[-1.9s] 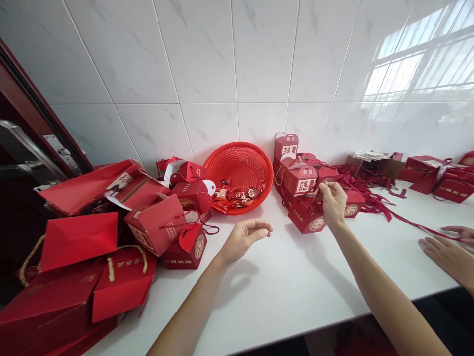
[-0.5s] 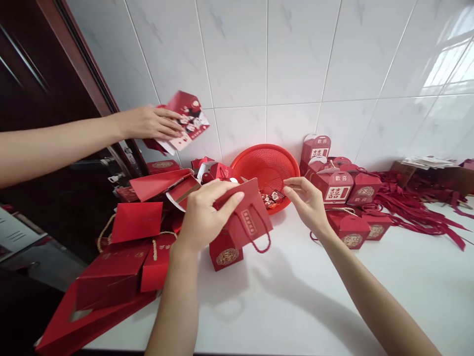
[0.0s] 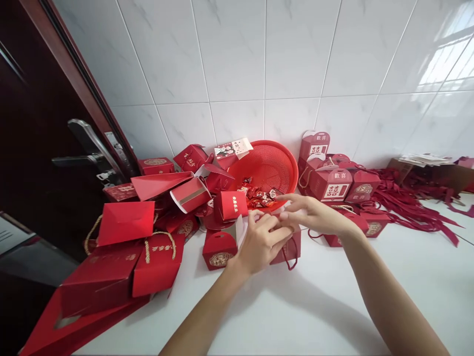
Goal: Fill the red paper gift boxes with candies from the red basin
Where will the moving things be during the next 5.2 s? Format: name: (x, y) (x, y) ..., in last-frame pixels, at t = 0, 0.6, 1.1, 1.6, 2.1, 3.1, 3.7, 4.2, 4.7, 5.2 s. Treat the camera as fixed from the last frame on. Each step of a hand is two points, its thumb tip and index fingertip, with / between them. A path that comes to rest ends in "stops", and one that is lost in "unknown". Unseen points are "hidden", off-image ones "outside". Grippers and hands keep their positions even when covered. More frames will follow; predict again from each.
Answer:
red gift box with red cord handles: (285, 245) (269, 234) (270, 233) (275, 238) stops
red plastic basin: (263, 177) (263, 177) (263, 177) (265, 177) (268, 186) (274, 193) stops
handful of wrapped candies: hidden hidden hidden hidden hidden (286, 184) (304, 178) (295, 182) (308, 177) (314, 178)
left hand: (289, 232)/(292, 233) (263, 231)/(263, 242) (266, 239)/(268, 223) (253, 199)/(259, 188) (255, 198)/(259, 190) (287, 172)/(289, 159) (264, 197)/(258, 197) (287, 179)/(284, 179) (273, 198)/(270, 198) (279, 184)/(276, 186)
right hand: (280, 217)/(282, 230) (283, 238)/(284, 232) (288, 223)/(293, 234) (283, 185)/(285, 195) (285, 179)/(287, 187) (280, 178)/(281, 177) (294, 174)/(291, 173) (291, 177)/(289, 175) (302, 171)/(299, 170) (306, 168)/(306, 168)

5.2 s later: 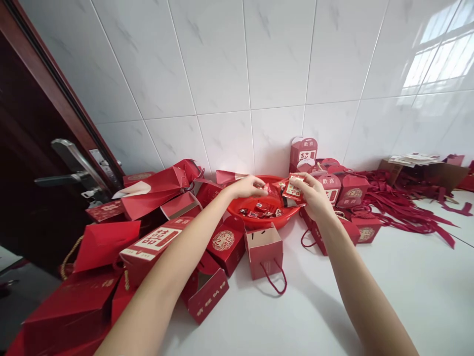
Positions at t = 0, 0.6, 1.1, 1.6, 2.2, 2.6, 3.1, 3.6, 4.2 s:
red gift box with red cord handles: (264, 251) (264, 251) (266, 252) (264, 253) (268, 261) (274, 259) (274, 267) (276, 271) (273, 267)
handful of wrapped candies: (292, 190) (292, 198) (260, 264) (260, 264) (260, 264) hidden hidden hidden hidden
left hand: (268, 193)/(265, 195) (260, 236)/(261, 243) (262, 272)/(262, 226) (263, 271)/(261, 227) (269, 273)/(261, 258) (267, 254)/(261, 231) (267, 256)/(267, 257) (272, 259)/(278, 235) (273, 257)/(268, 243)
right hand: (289, 177)/(291, 177) (283, 185)/(288, 184) (259, 217)/(263, 214) (262, 218)/(258, 218) (290, 281)/(279, 235) (284, 247)/(278, 225) (281, 248)/(278, 233) (283, 255)/(275, 247) (289, 249)/(300, 257)

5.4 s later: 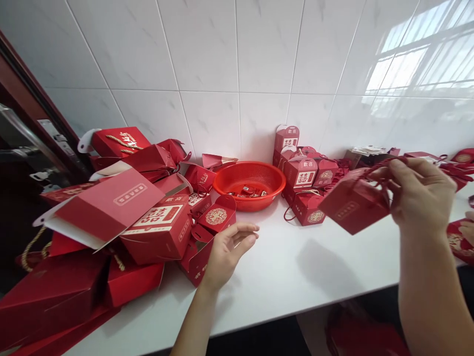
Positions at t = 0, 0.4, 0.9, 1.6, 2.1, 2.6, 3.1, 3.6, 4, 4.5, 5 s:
red gift box with red cord handles: (355, 202) (351, 220) (347, 218) stops
small red gift box with gold emblem and white lining: (218, 217) (218, 217) (218, 217) (218, 224) (260, 235) (264, 235) (261, 235) (259, 239) (260, 238) (259, 235) (258, 228)
left hand: (256, 236)/(257, 231) (238, 249)/(242, 247) (196, 247)/(198, 241) (203, 251)/(216, 249) (233, 238)/(242, 235) (252, 241)/(265, 240) (252, 242)/(251, 210) (254, 240)/(246, 214) (251, 241)/(245, 218) (259, 237)/(248, 224) (251, 217)/(246, 201)
right hand: (386, 161)/(392, 166) (358, 184)/(361, 194) (340, 188)/(349, 190) (229, 213)/(227, 213) (270, 237)/(259, 242) (259, 261)/(258, 265) (260, 291)/(253, 269) (258, 245)/(268, 248) (277, 241)/(276, 238) (269, 246)/(262, 228) (277, 220)/(266, 197)

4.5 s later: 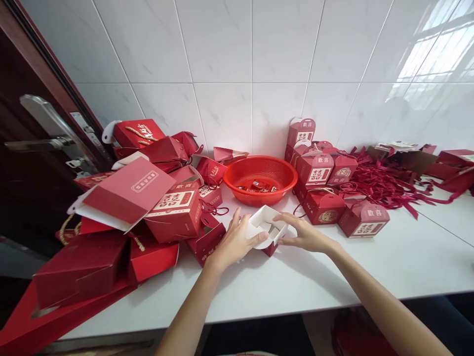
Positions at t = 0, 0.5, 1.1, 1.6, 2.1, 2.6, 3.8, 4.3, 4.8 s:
small red gift box with gold emblem and white lining: (267, 230) (265, 224) (270, 221) stops
handful of wrapped candies: hidden hidden hidden (262, 175) (259, 174) (261, 173) (270, 169) (280, 172) (282, 177)
left hand: (267, 233)/(255, 218) (259, 212)/(255, 196) (270, 189)/(266, 190) (269, 180)/(264, 179) (269, 177)/(265, 174) (268, 177)/(265, 173) (260, 170)/(263, 177) unknown
right hand: (276, 242)/(270, 223) (286, 217)/(275, 192) (290, 195)/(287, 197) (287, 198)/(286, 200) (283, 183)/(281, 182) (261, 180)/(264, 178) (270, 169)/(275, 167) (280, 165)/(287, 169) (282, 165)/(282, 165)

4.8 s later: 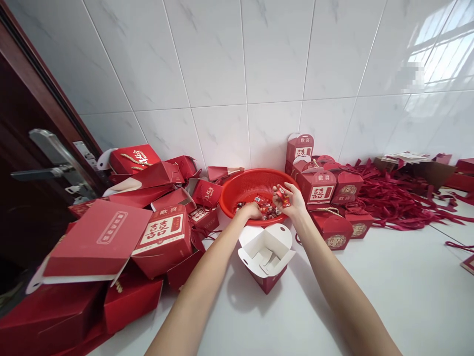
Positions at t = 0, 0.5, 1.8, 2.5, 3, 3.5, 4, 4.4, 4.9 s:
handful of wrapped candies: (281, 197) (281, 196) (276, 196) (278, 188) (291, 182) (279, 182) (283, 182) stops
left hand: (266, 207)/(262, 211) (260, 202)/(267, 202) (274, 204)/(276, 193) (271, 210)/(271, 208) (276, 199)/(271, 202) (277, 171)/(276, 173) (264, 206)/(261, 208) (263, 195)/(260, 195) (261, 197)/(258, 195)
right hand: (281, 183)/(281, 184) (282, 182)/(281, 183) (279, 180)/(277, 183) (278, 183)/(283, 180) (289, 170)/(290, 172) (278, 177)/(281, 176) (282, 176)/(286, 175) stops

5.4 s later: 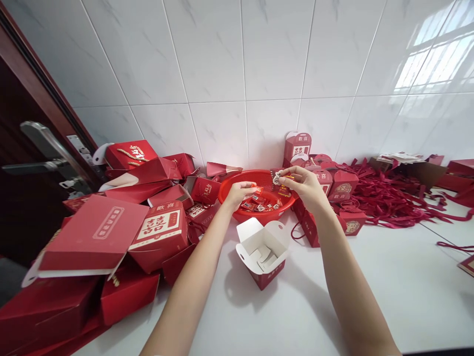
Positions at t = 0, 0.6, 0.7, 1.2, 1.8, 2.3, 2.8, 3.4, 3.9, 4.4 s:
small red gift box with gold emblem and white lining: (262, 252) (262, 252) (262, 252) (260, 257) (260, 256) (260, 269) (258, 264) (252, 262) (304, 243) (319, 200)
handful of wrapped candies: (281, 183) (263, 253) (260, 260) (260, 260) hidden hidden hidden hidden hidden hidden
left hand: (261, 190)/(256, 186) (248, 233)/(249, 226) (246, 238)/(248, 228) (245, 250)/(248, 236) (255, 272)/(256, 246) (258, 263)/(261, 237) (256, 253)/(252, 246) (253, 255)/(250, 252) (254, 272)/(256, 261) (271, 316)/(279, 318)
right hand: (277, 178)/(280, 177) (258, 228)/(259, 228) (258, 231)/(257, 232) (268, 238)/(259, 230) (268, 248)/(266, 224) (269, 255)/(260, 252) (257, 273)/(260, 245) (247, 281)/(253, 252) (305, 247)/(311, 224) (313, 195)/(322, 187)

